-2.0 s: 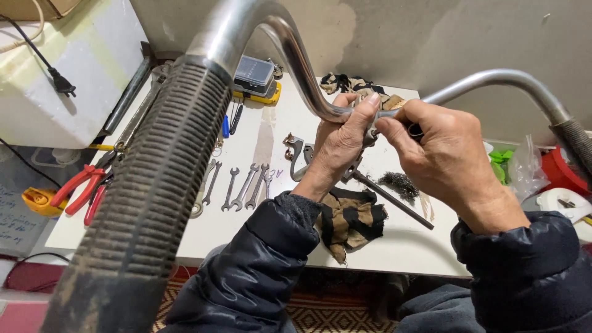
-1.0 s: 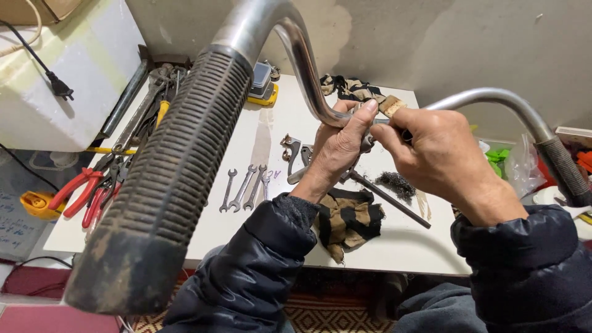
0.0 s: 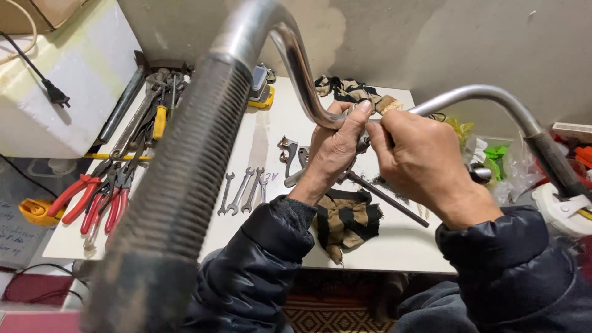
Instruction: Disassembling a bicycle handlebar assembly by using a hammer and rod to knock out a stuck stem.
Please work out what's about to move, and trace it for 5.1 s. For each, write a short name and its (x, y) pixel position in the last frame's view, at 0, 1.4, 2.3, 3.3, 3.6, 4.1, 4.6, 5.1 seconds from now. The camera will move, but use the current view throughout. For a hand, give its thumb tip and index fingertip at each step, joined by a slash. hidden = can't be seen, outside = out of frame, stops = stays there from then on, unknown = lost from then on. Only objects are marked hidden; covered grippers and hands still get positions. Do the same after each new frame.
dark double-ended socket wrench: hidden (391, 208) (404, 195) (405, 186) (401, 191) (404, 168) (410, 158) (410, 162)
long steel stem bolt: hidden (365, 130) (365, 129) (366, 131) (367, 132) (367, 139) (368, 146) (369, 146)
left hand: (364, 108)/(365, 116) (360, 96)/(362, 108) (356, 99)/(362, 109) (357, 103)/(363, 112) (357, 103)/(364, 111) (362, 109)/(366, 117) (365, 116)/(370, 122) (365, 116)/(372, 122)
right hand: (374, 125)/(389, 144) (381, 173)/(380, 152) (403, 159)/(394, 123) (419, 135)/(394, 135) (408, 147)/(392, 138) (399, 130)/(387, 119) (395, 134)/(379, 124) (396, 134)/(381, 130)

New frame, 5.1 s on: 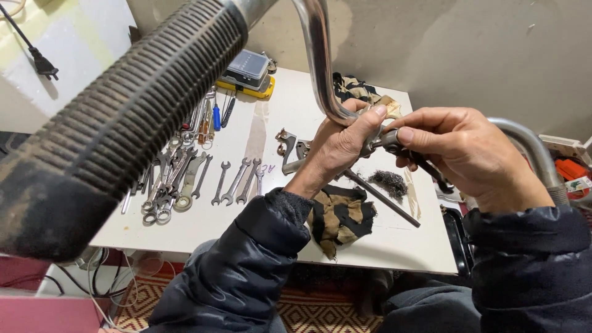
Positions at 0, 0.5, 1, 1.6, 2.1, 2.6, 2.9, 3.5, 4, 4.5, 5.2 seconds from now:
chrome handlebar with black grips and stem: (364, 122) (372, 121) (369, 121) (363, 119) (362, 110) (356, 108) (357, 111) (358, 115) (359, 117) (355, 114) (355, 112)
dark double-ended socket wrench: (421, 162) (412, 177) (409, 162) (416, 156) (385, 179) (366, 209) (373, 208) (373, 208) (373, 208) (352, 211) (359, 211)
long steel stem bolt: (377, 143) hidden hidden hidden (369, 110) (361, 112) (366, 116) hidden hidden (362, 120) (363, 117)
left hand: (378, 111)/(381, 118) (381, 108)/(387, 118) (377, 108)/(383, 122) (375, 102)/(377, 109) (358, 86)/(367, 112) (352, 81)/(356, 111) (358, 86)/(359, 109) (365, 97)/(367, 110) (366, 98)/(366, 116) (357, 91)/(355, 109) (355, 90)/(354, 107)
right hand: (407, 133)/(391, 128) (406, 132)/(395, 131) (403, 128)/(389, 124) (398, 121)/(382, 120) (390, 182)/(377, 168) (329, 214)/(326, 206) (378, 146)/(376, 162) (374, 116)/(391, 139) (375, 113)/(389, 139) (345, 216)/(344, 201) (339, 220)/(340, 204)

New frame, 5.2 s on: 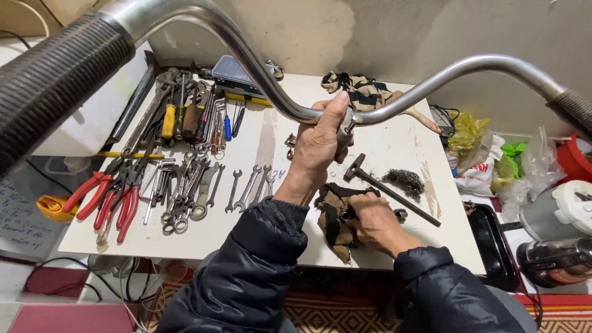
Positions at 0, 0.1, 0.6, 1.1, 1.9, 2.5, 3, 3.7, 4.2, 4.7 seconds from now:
chrome handlebar with black grips and stem: (347, 117) (345, 117) (345, 118) (354, 119) (350, 123) (362, 131) (359, 127) (357, 126) (356, 124) (342, 119)
dark double-ended socket wrench: (372, 215) (375, 213) (396, 182) (387, 184) (401, 173) (427, 147) (400, 138) (418, 121) (575, 27) (587, 133)
long steel stem bolt: (355, 121) (354, 122) (354, 122) (362, 128) (366, 133) (369, 137) (370, 135) (372, 131) (435, 81) (484, 95)
left hand: (342, 96)/(347, 112) (342, 96)/(346, 111) (343, 94)/(348, 108) (347, 103)/(353, 111) (354, 113)/(350, 110) (361, 107)/(367, 122) (360, 113)/(361, 120) (353, 107)/(358, 120) (352, 105)/(359, 116) (334, 97)/(342, 111)
right hand: (352, 224)/(352, 208) (356, 215)/(353, 202) (391, 168)/(389, 159) (392, 125)/(373, 127) (378, 123)/(365, 134) (417, 102)/(400, 114) (370, 135)/(384, 153) (389, 122)/(377, 113) (524, 18)/(558, 11) (588, 103)/outside

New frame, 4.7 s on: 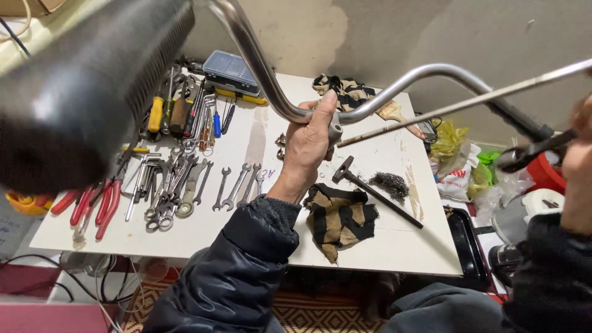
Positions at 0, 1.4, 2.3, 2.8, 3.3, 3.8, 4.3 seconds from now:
chrome handlebar with black grips and stem: (334, 118) (328, 130) (323, 123) (324, 118) (340, 139) (333, 144) (326, 146)
dark double-ended socket wrench: (553, 143) (448, 218) (459, 232) (410, 247) (399, 244) (391, 230) (377, 224)
long steel stem bolt: (464, 105) (396, 174) (396, 182) (359, 206) (344, 211) (341, 204) (341, 204)
left hand: (328, 96)/(334, 111) (322, 108)/(335, 132) (316, 108)/(330, 124) (312, 100)/(327, 117) (322, 116)/(343, 136) (313, 129)/(334, 141) (305, 134)/(325, 140)
right hand: (554, 116)/(567, 121) (473, 177)/(466, 174) (458, 192)/(453, 191) (398, 215)/(397, 214) (377, 235)/(371, 226) (377, 227)/(373, 218) (382, 240)/(375, 218)

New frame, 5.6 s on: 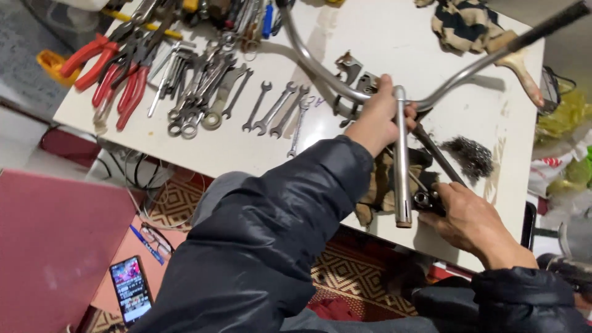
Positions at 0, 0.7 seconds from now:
dark double-ended socket wrench: (435, 203) (441, 193)
left hand: (381, 73)/(402, 91) (398, 95)/(395, 94)
right hand: (423, 219)/(438, 198) (433, 203)/(438, 181)

